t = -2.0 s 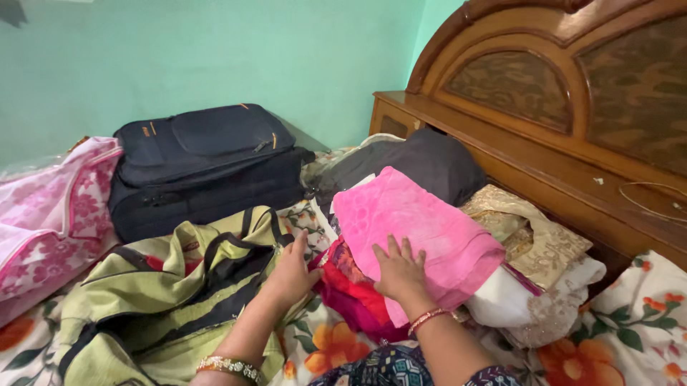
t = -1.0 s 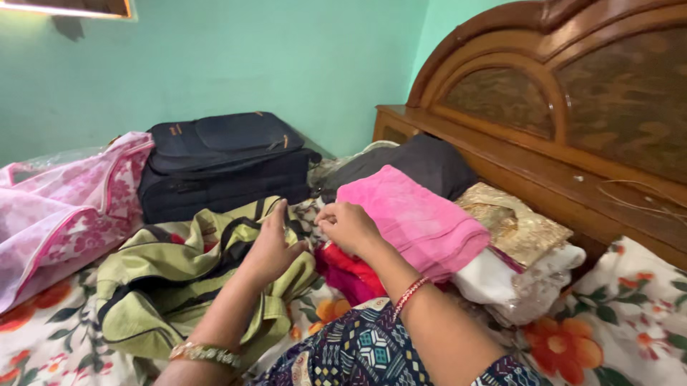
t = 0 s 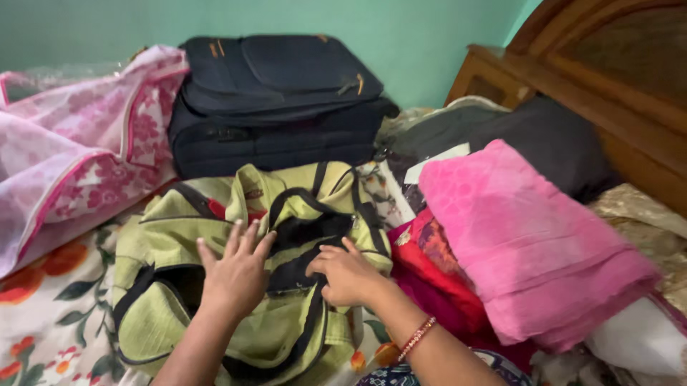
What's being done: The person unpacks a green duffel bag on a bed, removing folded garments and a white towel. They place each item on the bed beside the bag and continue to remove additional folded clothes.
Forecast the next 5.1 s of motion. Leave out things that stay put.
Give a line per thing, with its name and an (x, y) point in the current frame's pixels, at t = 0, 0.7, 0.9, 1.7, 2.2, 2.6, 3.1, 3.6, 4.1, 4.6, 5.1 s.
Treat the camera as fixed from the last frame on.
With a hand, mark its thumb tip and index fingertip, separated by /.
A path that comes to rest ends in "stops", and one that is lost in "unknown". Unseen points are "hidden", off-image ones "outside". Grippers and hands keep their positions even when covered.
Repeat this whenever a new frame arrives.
lime green cloth bag with black and red trim: (255, 263) (269, 261) (271, 257) (275, 251) (284, 245) (285, 242) (287, 242) (285, 241) (283, 246) (286, 243) (288, 242)
left hand: (255, 273)/(268, 231) (224, 262)/(230, 257) (223, 253)/(236, 220) (221, 207)/(209, 195) (239, 220)/(233, 205) (243, 285)/(239, 272) (315, 258)/(288, 256) (295, 270)/(279, 241) (273, 239)/(278, 205) (318, 242)/(308, 226) (297, 268)/(297, 232)
right hand: (330, 290)/(313, 275) (338, 319)/(321, 298) (335, 324)/(324, 306) (319, 311)/(313, 301) (311, 245)/(310, 239) (325, 227)/(325, 217) (331, 222)/(333, 209) (321, 243)/(315, 207) (321, 290)/(302, 254) (324, 232)/(328, 221) (332, 233)/(326, 213)

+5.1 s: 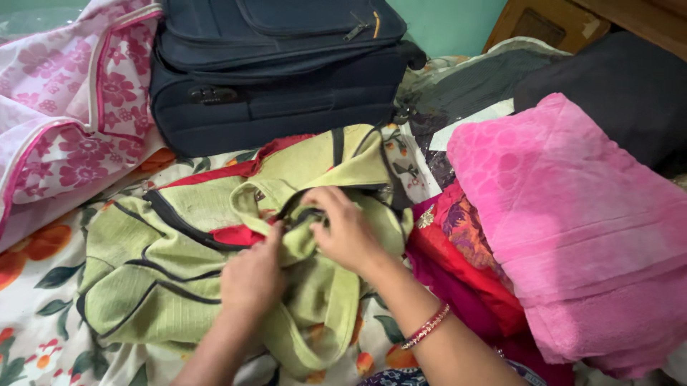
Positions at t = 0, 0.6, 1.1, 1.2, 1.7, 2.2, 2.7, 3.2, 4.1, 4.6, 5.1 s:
lime green cloth bag with black and red trim: (249, 241) (244, 237) (247, 240) (253, 235) (251, 239) (252, 239) (246, 234) (113, 180) (73, 257) outside outside
left hand: (278, 262)/(278, 219) (267, 265)/(271, 224) (220, 284)/(209, 212) (197, 289)/(174, 217) (176, 322)/(185, 259) (171, 310)/(180, 250) (129, 260)/(156, 235) outside outside outside outside
right hand: (315, 223)/(306, 199) (302, 258)/(283, 193) (307, 274)/(297, 218) (314, 266)/(302, 223) (306, 266)/(302, 220) (301, 268)/(291, 233) (318, 230)/(295, 217) (236, 139)/(172, 103) (93, 188)/(6, 160) unknown

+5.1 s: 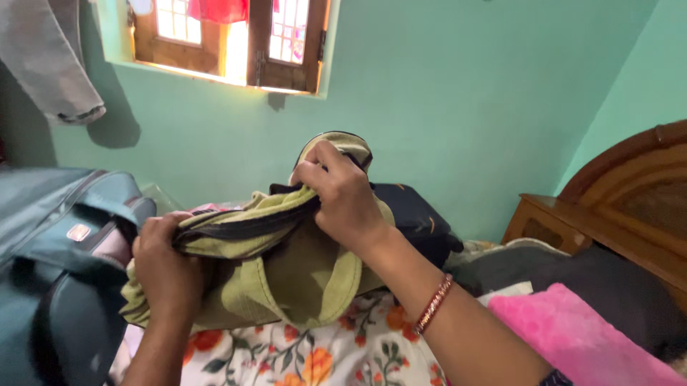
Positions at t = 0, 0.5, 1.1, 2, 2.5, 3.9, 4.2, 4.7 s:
lime green cloth bag with black and red trim: (260, 249) (255, 173) (269, 210) stops
large dark teal duffel bag: (62, 273) (62, 273) (62, 273) (62, 273) (62, 273) (62, 273) outside (26, 336)
left hand: (193, 241)/(190, 219) (209, 159)/(204, 150) (244, 268)/(237, 238) (228, 285)/(197, 253) (112, 305)/(103, 291) outside outside outside
right hand: (320, 187)/(299, 178) (321, 150)/(314, 144) (318, 256)/(314, 228) (244, 290)/(239, 280) (195, 324)/(193, 327) outside outside outside/(10, 314)

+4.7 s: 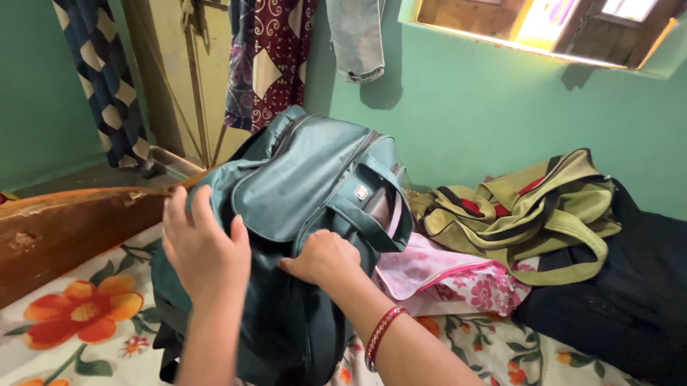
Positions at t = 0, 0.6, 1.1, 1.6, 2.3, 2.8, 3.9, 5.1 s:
large dark teal duffel bag: (281, 238) (270, 238) (280, 249) (309, 276) (398, 343) (380, 330) (440, 327) outside
left hand: (238, 220)/(204, 191) (213, 213)/(212, 216) (235, 230)/(231, 232) (292, 246)/(288, 262) (414, 326)/(395, 310) (413, 326)/(396, 317) (518, 324)/(533, 300) outside/(605, 383)
right hand: (280, 264)/(316, 249) (290, 278)/(295, 275) (328, 307)/(329, 305) (394, 335)/(409, 341) (536, 336)/(551, 323) outside outside/(580, 372) outside

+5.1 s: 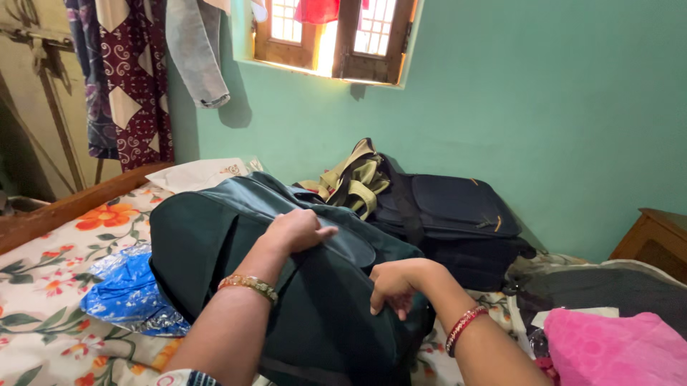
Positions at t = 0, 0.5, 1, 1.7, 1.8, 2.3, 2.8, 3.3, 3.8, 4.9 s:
large dark teal duffel bag: (290, 277) (312, 290) (301, 282) (301, 272) (298, 273) (292, 284) (293, 279) (306, 280) (315, 274) (313, 281)
left hand: (337, 231)/(317, 238) (394, 235)/(357, 239) (393, 249)/(393, 231) (393, 263)/(395, 260) (394, 260)/(397, 264) (407, 295)/(400, 288) (417, 305)/(413, 301) (431, 311)/(420, 304) (358, 271)/(333, 269) (352, 257)/(336, 263)
right hand: (376, 312)/(381, 308) (447, 316)/(454, 307) (440, 252)/(448, 250) (422, 273)/(429, 247) (421, 277)/(427, 253) (424, 287)/(432, 271) (440, 274)/(442, 273) (468, 291)/(466, 281) (373, 265)/(384, 268) (405, 284)/(417, 296)

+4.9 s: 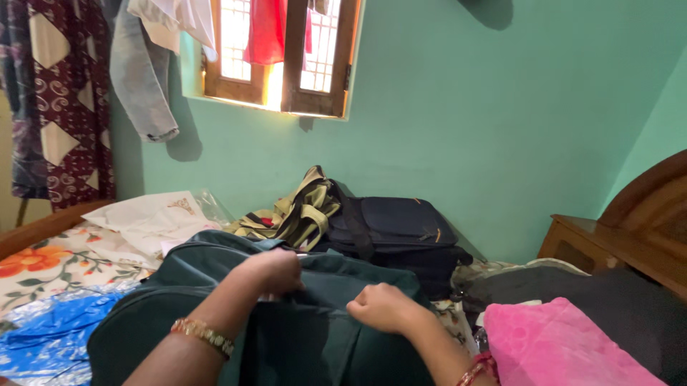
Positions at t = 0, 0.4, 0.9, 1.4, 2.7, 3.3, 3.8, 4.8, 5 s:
large dark teal duffel bag: (263, 316) (275, 311) (263, 319) (271, 319) (233, 315) (253, 304) (260, 295) (270, 274) (250, 271)
left hand: (301, 287)/(286, 295) (285, 289)/(275, 262) (285, 292)/(271, 270) (223, 283)/(200, 265) (112, 309)/(121, 310) (145, 278)/(134, 274) (154, 295)/(163, 280) (182, 286)/(177, 264) (183, 292)/(180, 284)
right hand: (353, 307)/(366, 317) (339, 345)/(351, 348) (315, 314)/(315, 312) (280, 330)/(281, 305) (134, 300)/(132, 287) (152, 303)/(143, 298) (158, 302)/(151, 298) (176, 290)/(171, 290) (182, 252)/(175, 249)

